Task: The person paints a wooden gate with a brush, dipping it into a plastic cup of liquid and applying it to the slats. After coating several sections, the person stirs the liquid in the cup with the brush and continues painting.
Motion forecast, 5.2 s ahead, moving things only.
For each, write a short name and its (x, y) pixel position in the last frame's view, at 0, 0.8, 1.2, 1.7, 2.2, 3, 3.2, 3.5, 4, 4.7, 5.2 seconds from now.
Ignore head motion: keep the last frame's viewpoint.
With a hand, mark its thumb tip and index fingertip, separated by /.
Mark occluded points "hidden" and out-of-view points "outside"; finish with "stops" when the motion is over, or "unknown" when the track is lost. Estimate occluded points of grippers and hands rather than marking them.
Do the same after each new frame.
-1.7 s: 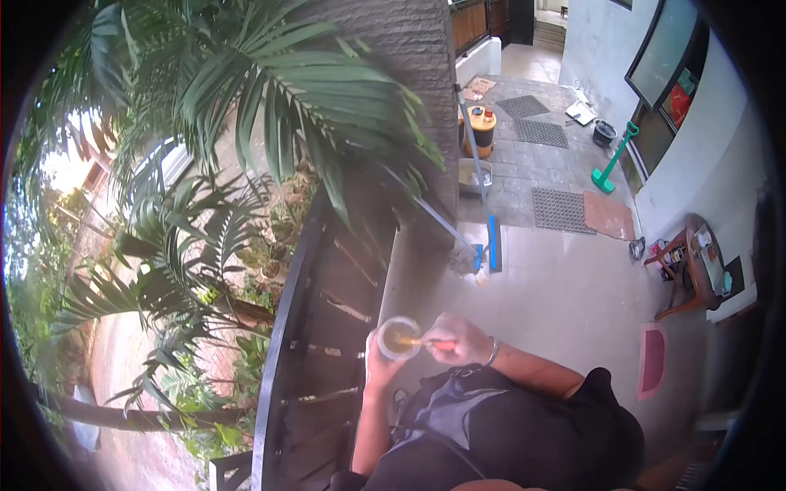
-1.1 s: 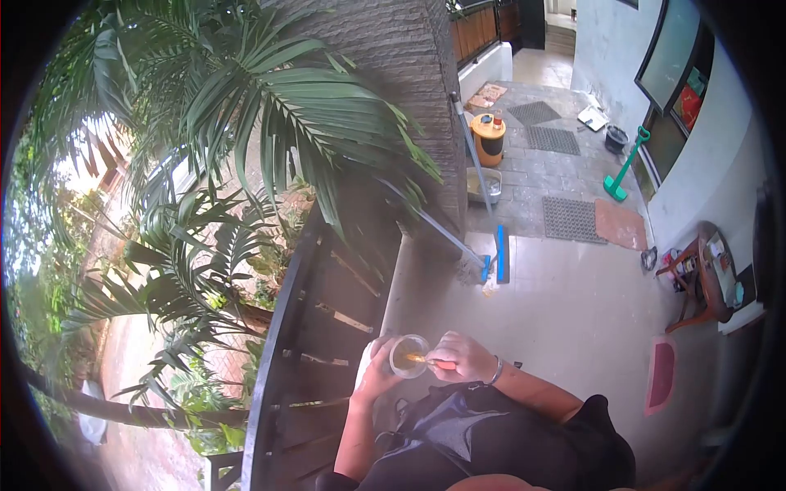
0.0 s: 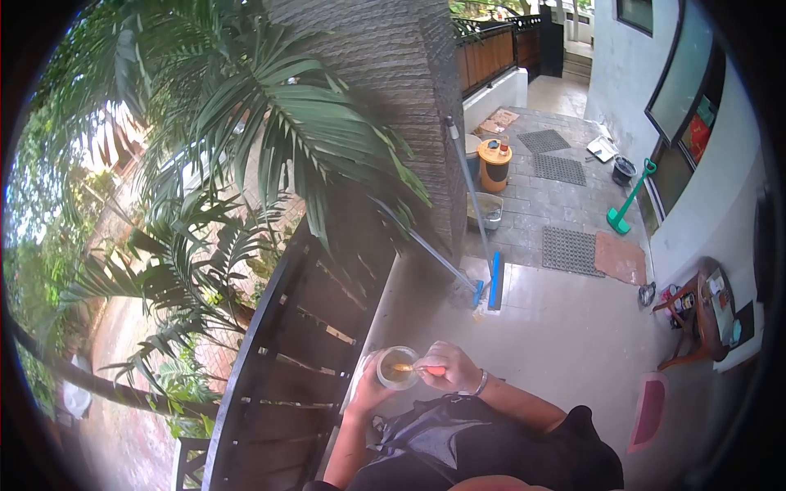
clear plastic cup: (398, 368) (407, 362) (409, 364) (402, 365) (406, 364) (408, 361) (408, 358) (409, 359) (401, 362) (417, 349) (415, 347)
paintbrush with orange-tipped handle: (420, 368) (439, 360) (442, 360) (434, 362) (436, 361) (436, 358) (437, 358) (435, 359) (425, 359) (446, 346) (445, 344)
left hand: (408, 385)/(394, 352) (418, 380)/(405, 349) (420, 382)/(408, 351) (416, 381)/(402, 351) (419, 381)/(404, 350) (420, 377)/(408, 346) (418, 376)/(406, 346) (419, 379)/(408, 346) (414, 379)/(402, 350) (428, 368)/(416, 337) (425, 366)/(415, 334)
right hand: (422, 371)/(419, 367) (438, 362)/(437, 358) (443, 363)/(438, 359) (435, 364)/(431, 360) (436, 363)/(434, 359) (435, 359)/(433, 356) (437, 357)/(434, 354) (436, 359)/(434, 356) (425, 360)/(423, 356) (445, 347)/(442, 342) unknown

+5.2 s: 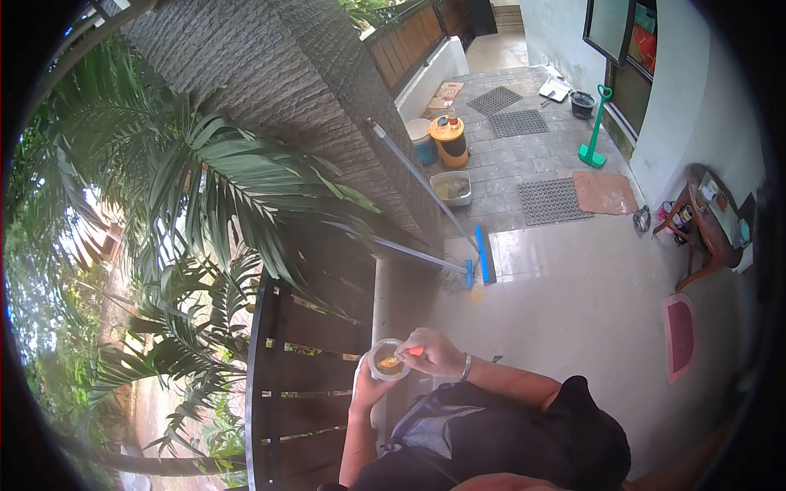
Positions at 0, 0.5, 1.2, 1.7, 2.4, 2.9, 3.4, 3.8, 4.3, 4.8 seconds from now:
clear plastic cup: (388, 360) (391, 358) (396, 358) (397, 356) (400, 356) (384, 373) (378, 380) (382, 396) (382, 444) (389, 476)
paintbrush with orange-tipped handle: (405, 356) (405, 355) (411, 353) (415, 352) (420, 352) (401, 380) (396, 385) (396, 393) (395, 427) (394, 479)
left hand: (403, 376)/(385, 348) (405, 375)/(387, 346) (411, 374)/(392, 346) (412, 373)/(394, 345) (416, 371)/(399, 343) (399, 386)/(377, 362) (394, 400)/(371, 365) (397, 411)/(369, 384) (401, 452)/(369, 439) (410, 479)/(379, 474)

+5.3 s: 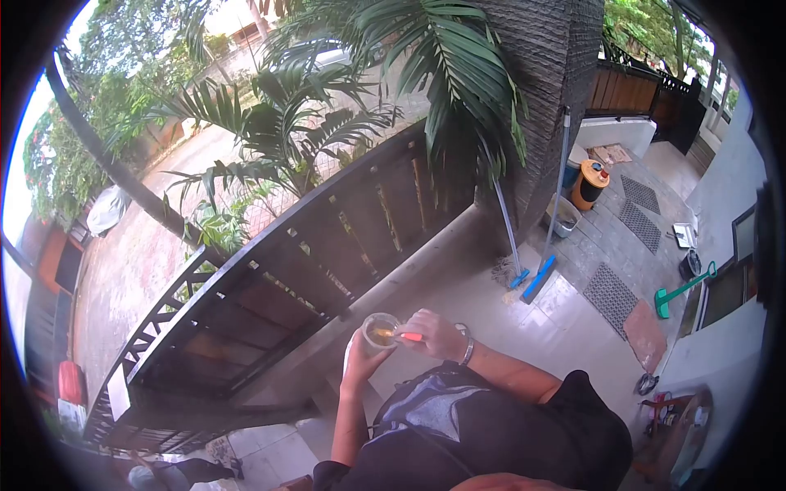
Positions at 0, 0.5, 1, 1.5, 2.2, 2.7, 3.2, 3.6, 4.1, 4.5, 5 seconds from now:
clear plastic cup: (381, 331) (388, 328) (334, 292) (340, 298) (345, 299) (356, 296) (394, 309) (418, 314) (398, 313) (394, 308) (404, 315)
paintbrush with orange-tipped handle: (398, 335) (408, 319) (345, 270) (347, 278) (349, 280) (369, 283) (413, 301) (438, 302) (423, 300) (419, 299) (426, 304)
left hand: (394, 349)/(377, 323) (396, 346)/(379, 319) (344, 305)/(326, 284) (348, 312)/(332, 291) (352, 313)/(337, 291) (366, 311)/(355, 285) (410, 326)/(392, 298) (432, 335)/(414, 303) (412, 330)/(392, 305) (411, 325)/(387, 299) (420, 333)/(397, 305)
right hand: (402, 345)/(398, 332) (414, 322)/(412, 317) (350, 266)/(349, 268) (351, 276)/(351, 276) (352, 282)/(351, 279) (372, 287)/(369, 280) (417, 306)/(410, 299) (441, 307)/(438, 299) (426, 306)/(423, 298) (421, 308)/(419, 298) (428, 311)/(426, 303)

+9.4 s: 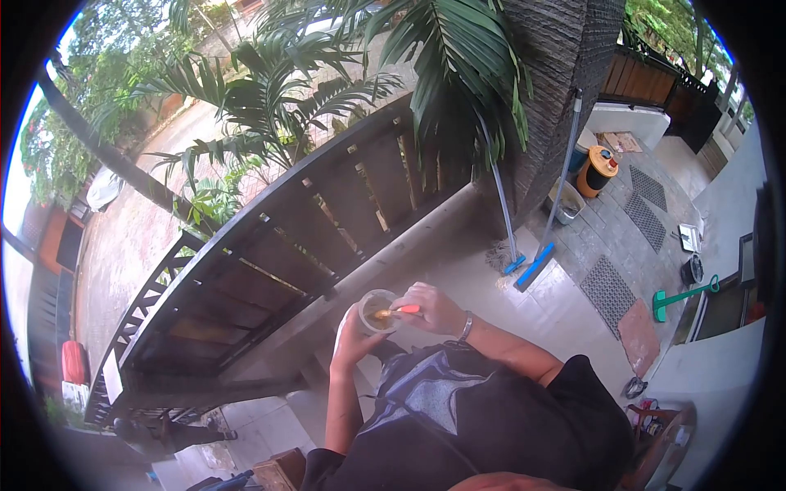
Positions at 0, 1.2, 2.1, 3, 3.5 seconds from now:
clear plastic cup: (379, 312) (372, 311) (381, 293) (377, 291) (394, 297)
paintbrush with orange-tipped handle: (397, 311) (394, 299) (406, 282) (405, 284) (428, 279)
left hand: (390, 334)/(374, 301) (386, 328)/(371, 296) (392, 311)/(381, 278) (393, 309)/(373, 278) (413, 311)/(385, 283)
right hand: (398, 319)/(396, 308) (399, 297)/(395, 293) (410, 282)/(407, 277) (410, 282)/(407, 278) (445, 268)/(435, 272)

